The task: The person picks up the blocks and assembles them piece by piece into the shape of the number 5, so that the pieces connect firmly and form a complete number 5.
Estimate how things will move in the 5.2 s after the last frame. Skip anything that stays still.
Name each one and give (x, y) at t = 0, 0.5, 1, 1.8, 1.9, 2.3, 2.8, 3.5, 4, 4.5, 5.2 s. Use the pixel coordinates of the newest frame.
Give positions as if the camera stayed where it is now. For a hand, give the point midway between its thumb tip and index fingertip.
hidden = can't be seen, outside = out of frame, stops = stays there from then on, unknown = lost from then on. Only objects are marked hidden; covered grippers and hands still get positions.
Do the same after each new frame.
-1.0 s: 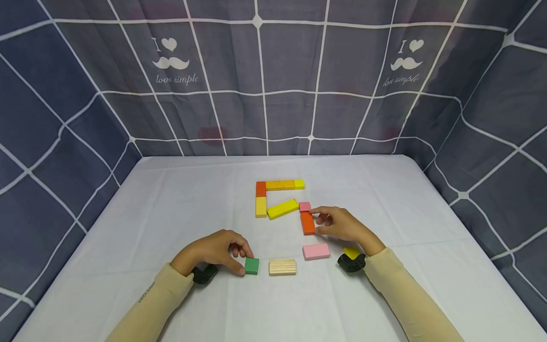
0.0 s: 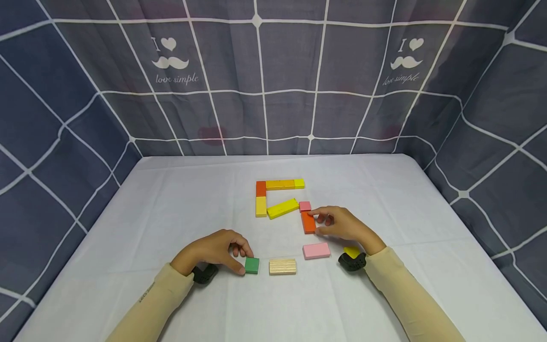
pink rectangular block: (316, 251) (316, 251) (316, 251) (316, 251) (315, 251) (312, 248) (309, 246) (306, 245) stops
right hand: (312, 226) (317, 229) (322, 244) (324, 253) (323, 253) (321, 251) (317, 249) (314, 246) stops

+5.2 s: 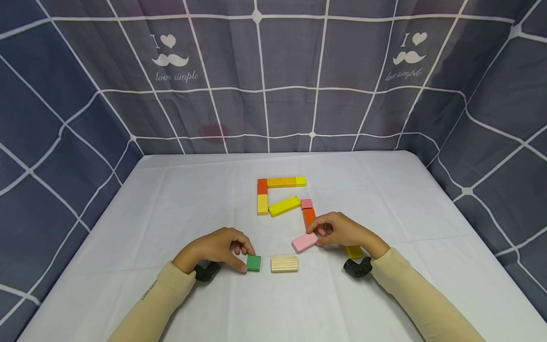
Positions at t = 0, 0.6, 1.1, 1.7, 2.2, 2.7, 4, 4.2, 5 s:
right hand: (312, 242) (313, 242) (314, 242) (314, 242) (311, 242) (302, 254) (292, 268) (292, 266) (291, 258)

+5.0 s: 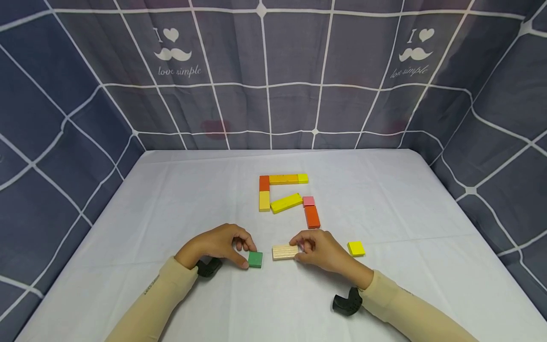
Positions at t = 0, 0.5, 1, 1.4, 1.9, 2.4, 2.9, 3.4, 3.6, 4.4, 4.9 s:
right hand: (292, 255) (292, 252) (291, 250) (291, 250) (302, 247) (327, 239) (350, 237) (360, 243) (361, 246) (362, 252) (363, 252)

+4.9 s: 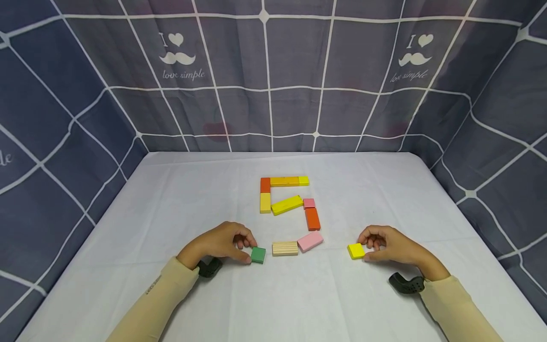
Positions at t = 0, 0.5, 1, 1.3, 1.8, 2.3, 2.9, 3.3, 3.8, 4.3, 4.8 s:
yellow square block: (356, 251) (356, 251) (356, 251) (356, 251) (356, 251) (354, 249) (344, 243) (331, 236) (314, 229) (299, 225) (288, 224)
left hand: (249, 260) (254, 253) stops
right hand: (363, 254) (363, 254) (362, 254) (362, 254) (360, 254) (360, 253) (349, 247) (335, 239) (319, 232) (302, 229) (290, 227)

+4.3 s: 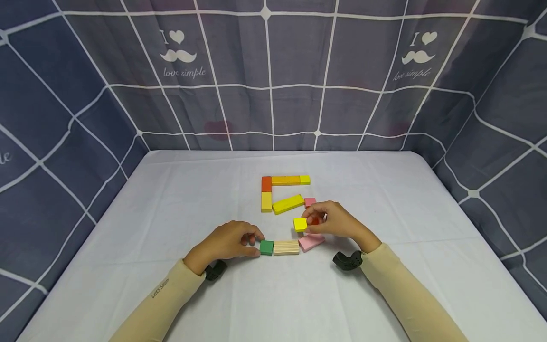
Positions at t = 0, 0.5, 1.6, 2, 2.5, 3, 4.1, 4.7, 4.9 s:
yellow square block: (300, 224) (289, 224) (279, 227) stops
left hand: (258, 253) (258, 253) (258, 253) (258, 253) (258, 253) (258, 253) (263, 237) (273, 228) (274, 231)
right hand: (304, 229) (291, 226) (282, 229) (289, 223) (309, 227) (318, 235) stops

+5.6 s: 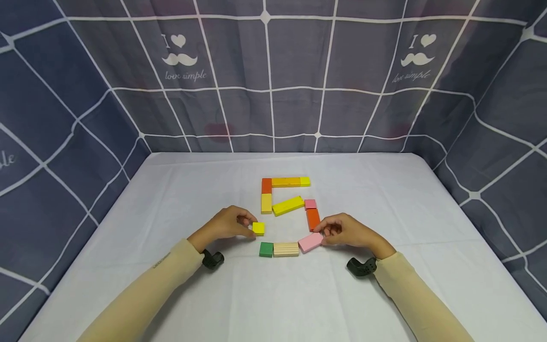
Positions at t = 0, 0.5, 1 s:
yellow square block: (258, 229) (252, 238) hidden
left hand: (253, 233) (246, 243) unknown

